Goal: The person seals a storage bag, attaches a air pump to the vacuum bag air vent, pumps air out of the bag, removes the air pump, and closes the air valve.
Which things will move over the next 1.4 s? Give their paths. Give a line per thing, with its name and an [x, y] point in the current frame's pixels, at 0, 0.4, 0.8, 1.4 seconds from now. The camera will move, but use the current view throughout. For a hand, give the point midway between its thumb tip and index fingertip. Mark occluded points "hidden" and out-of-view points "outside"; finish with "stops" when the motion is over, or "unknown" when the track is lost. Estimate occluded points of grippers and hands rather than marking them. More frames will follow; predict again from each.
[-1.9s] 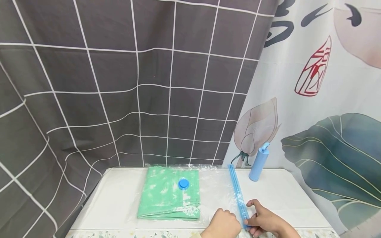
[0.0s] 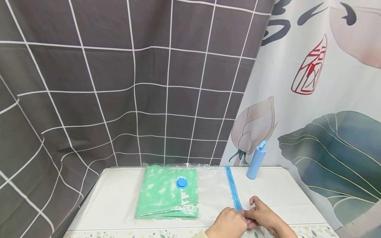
blue zipper slider clip: [243, 214] [243, 211] [242, 205] [241, 202]
right hand: [248, 211] [248, 207] [247, 202] [247, 200]

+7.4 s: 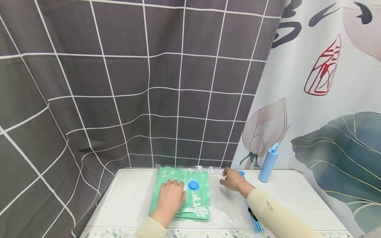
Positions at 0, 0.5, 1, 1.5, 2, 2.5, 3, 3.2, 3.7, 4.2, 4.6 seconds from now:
left hand: [186, 191] [162, 186] [163, 193] stops
right hand: [224, 180] [200, 186] [195, 186] [195, 185] [195, 181] [194, 185] [193, 186] [192, 186] [195, 190] [195, 185] [195, 185]

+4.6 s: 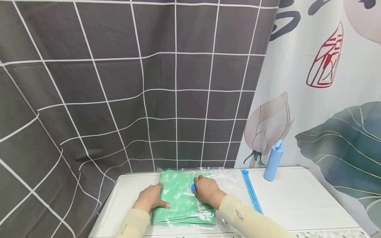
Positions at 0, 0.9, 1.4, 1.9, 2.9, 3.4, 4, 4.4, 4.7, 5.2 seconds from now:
round blue valve cap: [194, 188] [194, 187] [194, 188] [194, 188] [195, 188] [204, 185] [246, 181] [265, 191] [268, 194] [269, 196]
right hand: [198, 188] [197, 188] [195, 190] [197, 189] [200, 189] [207, 188] [249, 185] [268, 192] [270, 196] [274, 199]

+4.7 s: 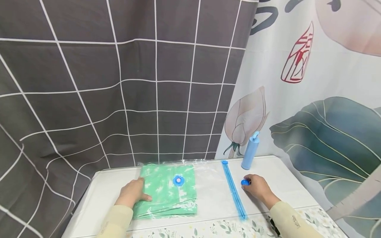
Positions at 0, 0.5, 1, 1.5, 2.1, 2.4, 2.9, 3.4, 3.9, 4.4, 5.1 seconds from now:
light blue hand air pump: [251, 152] [251, 152] [251, 152] [251, 152] [251, 152] [251, 152] [251, 151] [214, 150] [181, 163] stops
right hand: [247, 184] [250, 187] [248, 186] [254, 169] [256, 149] [257, 149] [256, 148] [217, 149] [184, 160] [181, 163] [181, 162]

